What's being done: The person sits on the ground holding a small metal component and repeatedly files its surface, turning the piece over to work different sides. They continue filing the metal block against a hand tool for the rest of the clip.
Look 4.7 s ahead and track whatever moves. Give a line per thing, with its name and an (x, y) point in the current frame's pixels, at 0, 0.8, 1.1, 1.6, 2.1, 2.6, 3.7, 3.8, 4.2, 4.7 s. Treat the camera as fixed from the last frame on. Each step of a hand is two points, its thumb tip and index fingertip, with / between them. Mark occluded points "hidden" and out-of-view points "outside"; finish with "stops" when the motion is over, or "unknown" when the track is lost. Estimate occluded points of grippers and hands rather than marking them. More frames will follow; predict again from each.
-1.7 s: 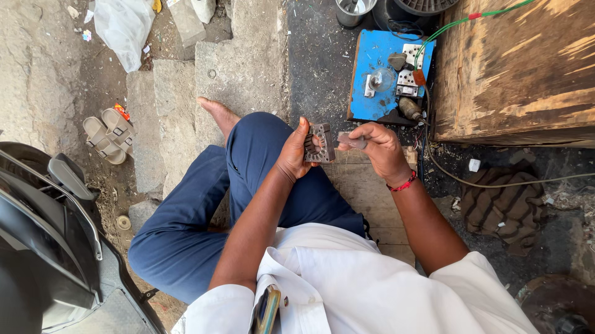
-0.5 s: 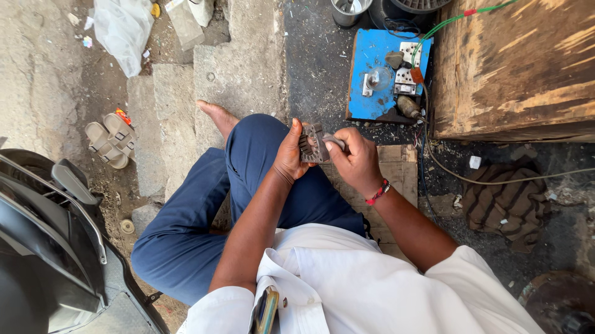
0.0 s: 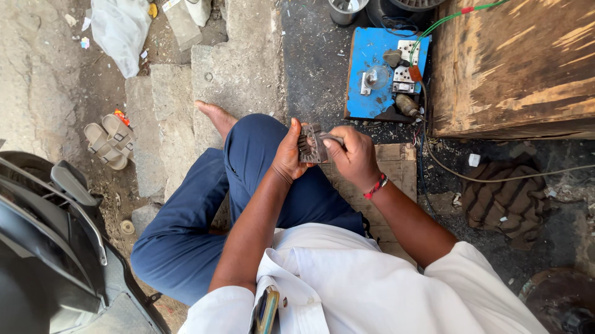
small flat gray abrasive tool: (331, 138) (332, 142) (330, 140) (329, 154) (331, 141) (328, 154) (331, 155) (332, 149) (332, 150) (331, 156)
right hand: (326, 142)/(332, 138) (327, 146)/(330, 141) (326, 145)/(328, 139) (323, 154)/(325, 148) (326, 147)/(330, 142) (321, 154)/(326, 148) (323, 156)/(325, 150) (326, 152)/(328, 147) (329, 154)/(331, 150) (327, 158)/(328, 151)

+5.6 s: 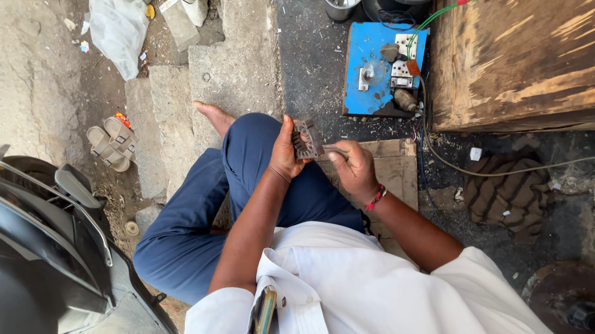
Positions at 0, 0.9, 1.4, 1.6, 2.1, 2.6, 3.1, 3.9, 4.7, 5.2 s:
left hand: (283, 114)/(304, 124) (287, 114)/(310, 126) (289, 116)/(310, 127) (286, 115)/(309, 125) (288, 116)/(311, 129) (289, 116)/(310, 129) (287, 116)/(310, 129) (290, 116)/(314, 132) (291, 115)/(314, 128) (289, 115)/(310, 129)

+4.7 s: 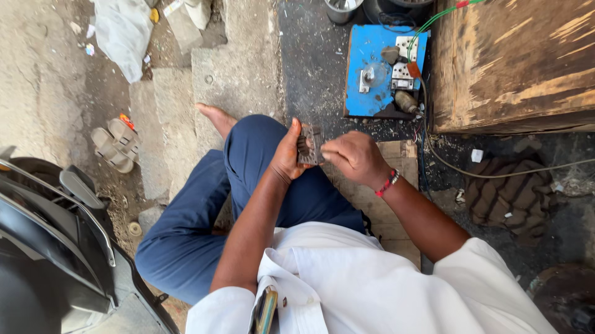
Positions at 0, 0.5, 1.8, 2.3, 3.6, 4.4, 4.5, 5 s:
small flat gray abrasive tool: (329, 152) (330, 142) (327, 138) (329, 145) (327, 156) (333, 150) (331, 158) (335, 158)

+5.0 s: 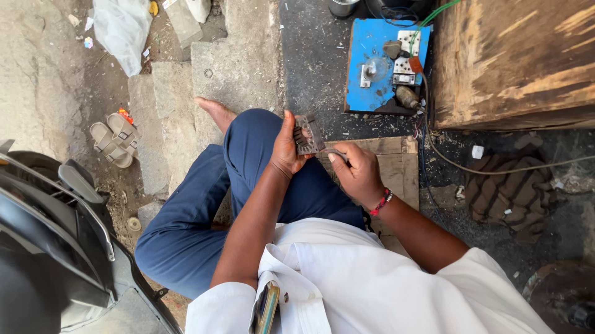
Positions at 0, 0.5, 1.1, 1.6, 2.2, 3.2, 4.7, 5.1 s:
small flat gray abrasive tool: (336, 153) (333, 151) (331, 149) (334, 146) (331, 150) (331, 143) (329, 130) (337, 127)
left hand: (284, 109)/(306, 120) (282, 111)/(303, 122) (281, 110)/(304, 124) (285, 112)/(305, 124) (286, 110)/(307, 122) (288, 111)/(311, 124) (292, 114)/(312, 128) (295, 115)/(313, 128)
right hand: (330, 155)/(333, 149) (328, 152)/(330, 145) (327, 153)/(331, 147) (329, 148)/(331, 144) (325, 151)/(327, 147) (329, 146)/(327, 141) (325, 134)/(325, 129) (332, 128)/(331, 123)

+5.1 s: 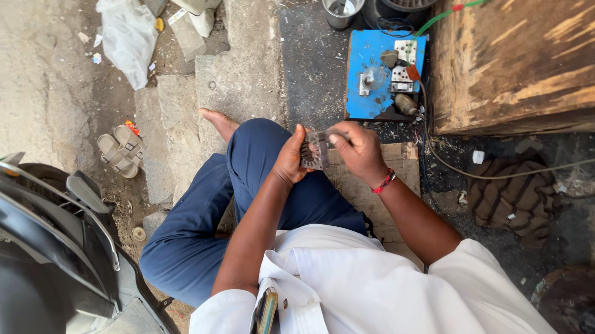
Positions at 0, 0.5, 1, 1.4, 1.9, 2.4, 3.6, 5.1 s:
slotted metal stator core: (314, 150) (315, 149) (316, 150) (315, 150) (315, 151) (315, 151) (311, 153) (327, 158)
small flat gray abrasive tool: (337, 135) (334, 137) (336, 137) (333, 138) (334, 137) (334, 138) (330, 148) (344, 148)
left hand: (296, 124)/(314, 136) (297, 124)/(314, 137) (299, 125)/(315, 136) (298, 126)/(313, 136) (300, 126)/(313, 138) (299, 126)/(312, 138) (295, 126)/(311, 139) (313, 129)/(333, 145)
right hand: (332, 136)/(331, 131) (329, 138)/(330, 132) (331, 138)/(332, 133) (328, 140)/(330, 135) (328, 139)/(330, 134) (329, 139)/(330, 134) (325, 146)/(327, 140) (339, 148)/(342, 142)

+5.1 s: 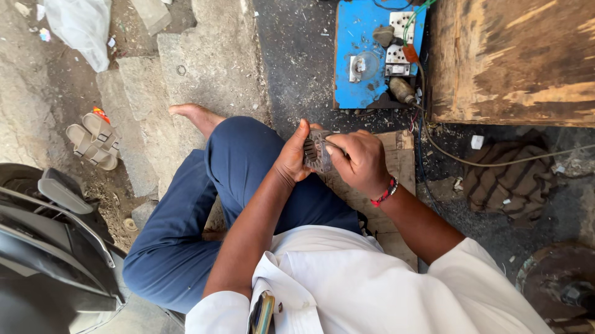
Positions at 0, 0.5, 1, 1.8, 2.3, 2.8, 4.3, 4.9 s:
slotted metal stator core: (317, 150) (318, 150) (319, 149) (319, 147) (325, 133) stops
small flat gray abrasive tool: (335, 145) (336, 144) (338, 137) (339, 140) (345, 126) (345, 121) (352, 117) (340, 124)
left hand: (300, 119)/(323, 135) (300, 120)/(322, 136) (302, 121)/(319, 136) (305, 117)/(319, 129) (313, 112)/(321, 123) (316, 110)/(327, 123) stops
right hand: (329, 145)/(332, 138) (329, 144)/(331, 139) (332, 140)/(333, 135) (333, 143)/(334, 135) (339, 126)/(342, 121) (340, 119)/(341, 115) (347, 116)/(350, 111) (336, 122)/(338, 116)

